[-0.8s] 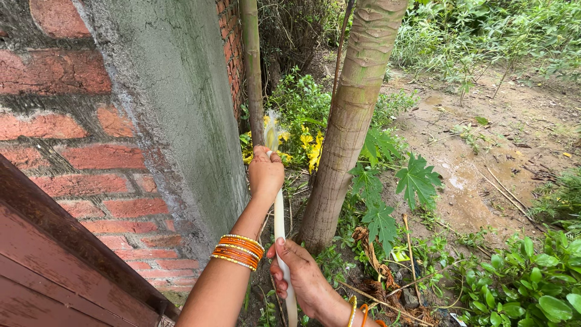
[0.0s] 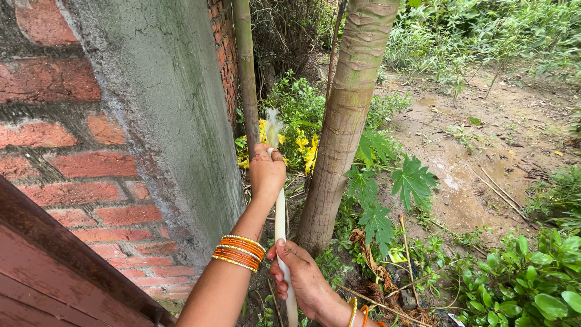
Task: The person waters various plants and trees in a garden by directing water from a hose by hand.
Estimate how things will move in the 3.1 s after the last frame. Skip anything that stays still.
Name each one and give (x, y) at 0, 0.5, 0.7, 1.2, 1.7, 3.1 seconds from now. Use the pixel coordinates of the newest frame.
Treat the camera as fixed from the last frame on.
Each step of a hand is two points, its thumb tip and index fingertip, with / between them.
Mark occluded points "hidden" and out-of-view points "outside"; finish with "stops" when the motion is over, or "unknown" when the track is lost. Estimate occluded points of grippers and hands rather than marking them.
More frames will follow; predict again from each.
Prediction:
left hand: (275, 151)/(267, 148) (281, 146)/(273, 144) (282, 143)/(274, 141) (281, 139)/(274, 137) (281, 147)/(273, 144) (275, 151)/(267, 149)

